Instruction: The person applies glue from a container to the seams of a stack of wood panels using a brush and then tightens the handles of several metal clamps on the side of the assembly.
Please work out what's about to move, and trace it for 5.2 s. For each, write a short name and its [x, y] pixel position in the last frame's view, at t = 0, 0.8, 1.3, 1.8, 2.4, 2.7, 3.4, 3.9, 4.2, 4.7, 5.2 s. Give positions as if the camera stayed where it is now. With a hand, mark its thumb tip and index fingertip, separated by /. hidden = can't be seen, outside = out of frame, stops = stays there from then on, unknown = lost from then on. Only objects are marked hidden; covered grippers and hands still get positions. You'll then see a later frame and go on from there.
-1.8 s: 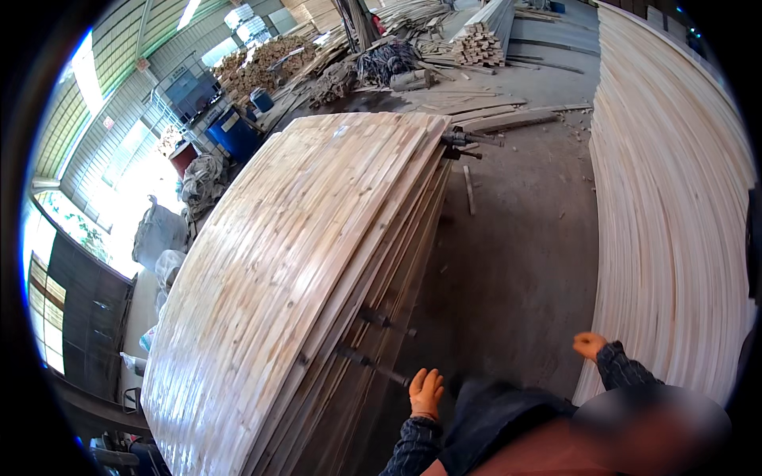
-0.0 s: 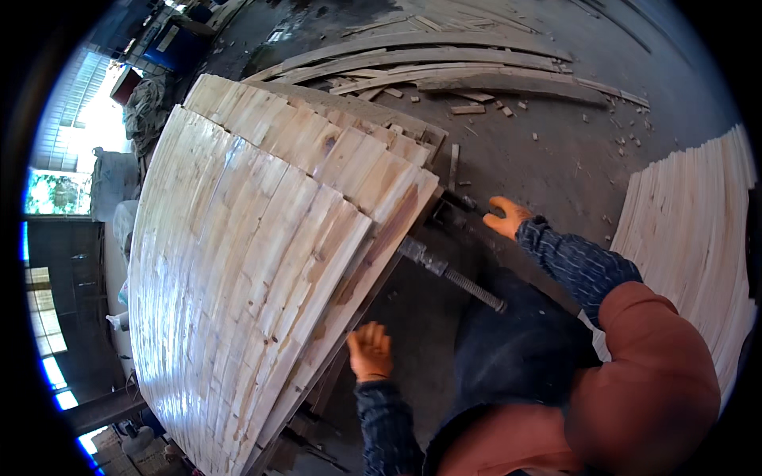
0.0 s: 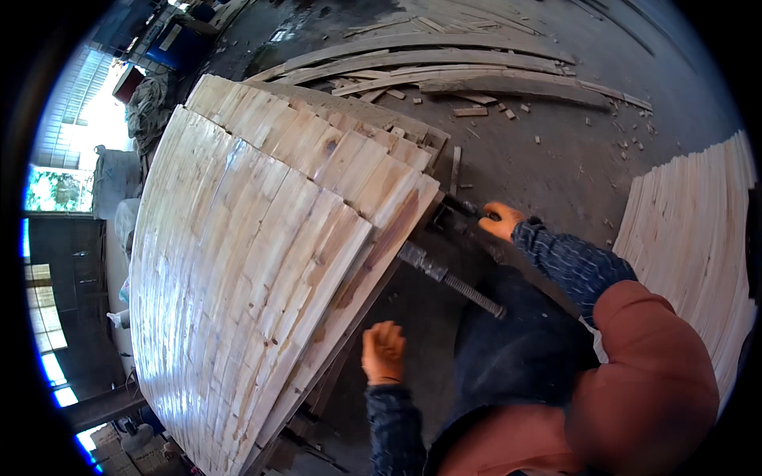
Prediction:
long metal bar clamp: [457, 225] [453, 248] [443, 223] [443, 223] [443, 223] [446, 228] [447, 227] [428, 222] [446, 221] stops
left hand: [363, 332]/[377, 325] [484, 252]/[482, 253] [480, 238]/[462, 248] [468, 210]/[473, 223] [484, 218]/[470, 235] [473, 238]/[483, 249] [499, 265]/[494, 263] [528, 233]/[512, 252] [531, 242]/[518, 263] [512, 245]/[495, 275] [514, 246]/[494, 276]
right hand: [482, 221]/[488, 206] [469, 239]/[475, 243] [466, 242]/[471, 246] [493, 119]/[491, 122] [487, 180]/[483, 187] [486, 187]/[481, 192] [501, 252]/[489, 268] [501, 248]/[495, 246] [508, 243]/[495, 249] [510, 242]/[496, 257] [503, 250]/[496, 254]

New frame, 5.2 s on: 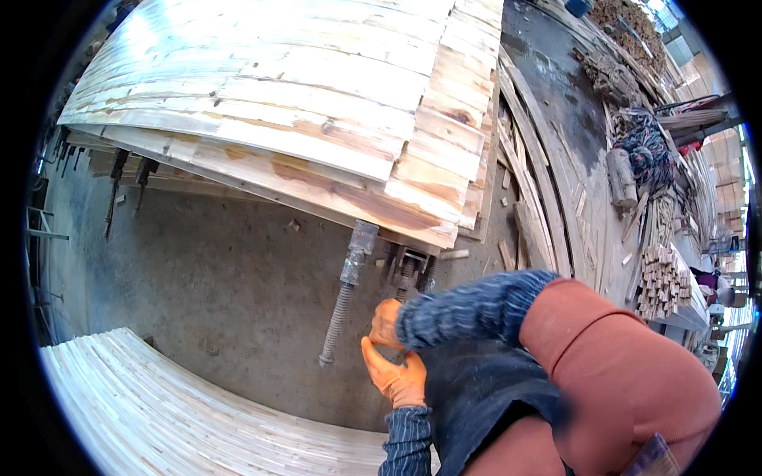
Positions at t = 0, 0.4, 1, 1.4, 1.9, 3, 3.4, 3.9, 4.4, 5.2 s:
long metal bar clamp: [408, 271] [403, 273] [403, 264] [411, 279] [407, 276] [405, 291] [426, 253] [496, 144] [506, 133] [469, 97]
glossy glued wood panel: [262, 71] [262, 71] [262, 71] [262, 71] [262, 71] [312, 49] [322, 33] [264, 30] stops
wood panel with dark-stained edge: [446, 131] [446, 131] [446, 131] [446, 131] [446, 131] [445, 127] [456, 119] [359, 89] stops
left hand: [403, 353]/[363, 342] [416, 335]/[368, 325] [409, 333]/[392, 331] [415, 342]/[396, 339] [416, 347]/[397, 346] [385, 224]/[390, 218] [379, 213]/[387, 216] [395, 245]/[405, 244] [526, 233]/[503, 230] [508, 200]/[496, 204]
right hand: [393, 342]/[386, 335] [397, 333]/[388, 326] [391, 322]/[388, 319] [408, 333]/[401, 326] [407, 334]/[401, 330] [378, 328]/[372, 346] [407, 327]/[401, 344] [492, 329]/[486, 341] [559, 253]/[549, 252] [478, 93]/[470, 108]

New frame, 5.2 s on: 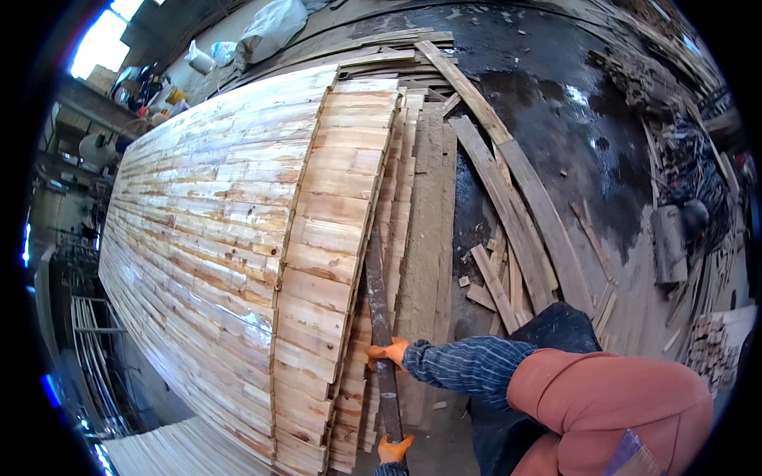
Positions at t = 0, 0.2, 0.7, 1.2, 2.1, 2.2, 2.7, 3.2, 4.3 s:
long metal bar clamp: [381, 321] [431, 292] [450, 252] [491, 203] [538, 110] [562, 107] [643, 125] [547, 146] [349, 253]
left hand: [415, 430]/[404, 430] [478, 426]/[469, 425] [562, 378]/[559, 382] [628, 310]/[623, 315] [667, 196]/[663, 205] [676, 201]/[672, 210] [691, 219]/[682, 225] [593, 249]/[563, 241] [304, 357]/[305, 383]
right hand: [375, 337]/[381, 338] [425, 339]/[427, 341] [508, 295]/[504, 316] [539, 206]/[533, 224] [547, 114]/[557, 133] [569, 110]/[578, 130] [571, 18]/[567, 37] [502, 12]/[492, 22] [355, 96]/[355, 106]

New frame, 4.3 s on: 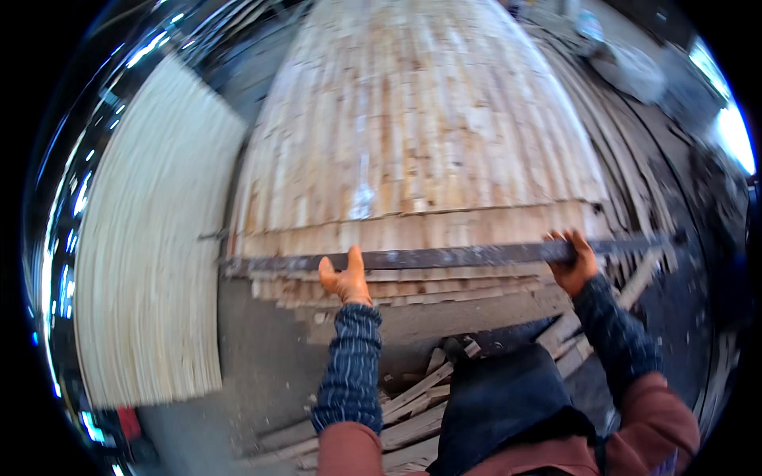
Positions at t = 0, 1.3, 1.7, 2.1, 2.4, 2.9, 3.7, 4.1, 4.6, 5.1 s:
long metal bar clamp: [452, 257] [458, 270] [436, 253] [447, 241] [444, 239] [375, 233] [354, 227] [354, 227] [345, 245] [269, 237]
glossy glued wood panel: [411, 107] [458, 120] [456, 115] [441, 130] [441, 130] [448, 125] [391, 107] stops
left hand: [358, 248]/[336, 251] [381, 236]/[385, 233] [371, 228]/[379, 225] [410, 213]/[419, 240] [429, 208]/[434, 224] [450, 222]/[458, 238] [313, 407]/[312, 404] [270, 442]/[277, 440] [201, 377]/[204, 374] [174, 261]/[179, 257]
right hand: [582, 233]/[573, 234] [608, 172]/[614, 180] [611, 168]/[619, 178] [608, 175]/[615, 184] [615, 168]/[620, 179] [617, 170]/[620, 178] [423, 247]/[425, 256] [328, 246]/[337, 260] [328, 246]/[336, 251] [239, 260]/[235, 274]

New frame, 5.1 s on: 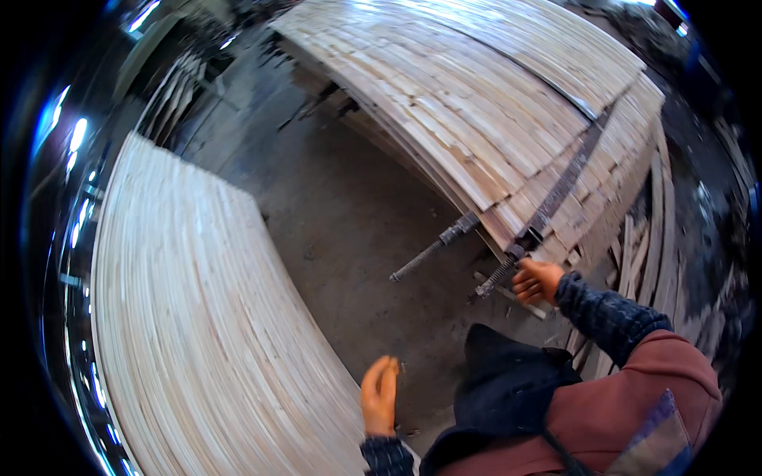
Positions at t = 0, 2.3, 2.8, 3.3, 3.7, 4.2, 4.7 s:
long metal bar clamp: [566, 184] [474, 233] [463, 221] [472, 215] [441, 211] [448, 218] [446, 219]
glossy glued wood panel: [488, 77] [483, 86] [478, 85] [472, 84] [475, 76] [479, 74] [469, 76]
left hand: [398, 367]/[395, 358] [477, 172]/[483, 175] [468, 181]/[475, 184] [461, 155]/[465, 160] [454, 174]/[461, 181] [452, 177]/[459, 184] [436, 184]/[441, 199]
right hand: [531, 253]/[543, 271] [452, 234]/[444, 243] [445, 224]/[437, 232] [462, 214]/[447, 219] [434, 207]/[429, 215] [423, 229]/[418, 236] [441, 241]/[417, 224]

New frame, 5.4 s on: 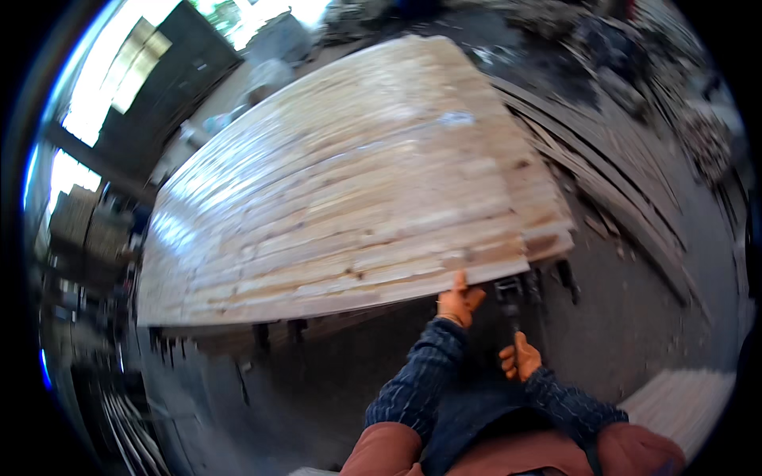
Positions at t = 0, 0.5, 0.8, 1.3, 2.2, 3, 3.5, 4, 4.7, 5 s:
long metal bar clamp: [510, 295] [551, 292] hidden hidden hidden hidden hidden hidden hidden hidden
glossy glued wood panel: [339, 202] [307, 165] stops
red glue pot with handle: hidden hidden hidden [193, 301] [193, 301] [193, 301] [181, 303] [168, 358] [173, 407] [190, 417]
glue brush: hidden hidden hidden hidden [188, 295] [188, 295] [182, 298] [175, 358] [182, 417] [192, 428]
left hand: [469, 276]/[475, 278] [333, 420]/[342, 413] [263, 447]/[271, 441] [238, 467]/[244, 464] [164, 380]/[168, 380] [189, 321]/[189, 318] [189, 318]/[188, 320] [170, 363]/[169, 364] [166, 393]/[170, 391] [177, 398]/[182, 394]
right hand: [522, 332]/[506, 356] [538, 313]/[548, 308] [419, 300]/[432, 279] [199, 323]/[195, 309] [147, 304]/[148, 294] [143, 287]/[144, 279] [142, 287]/[145, 281] [134, 337]/[137, 330] [182, 420]/[184, 422] [204, 433]/[209, 438]

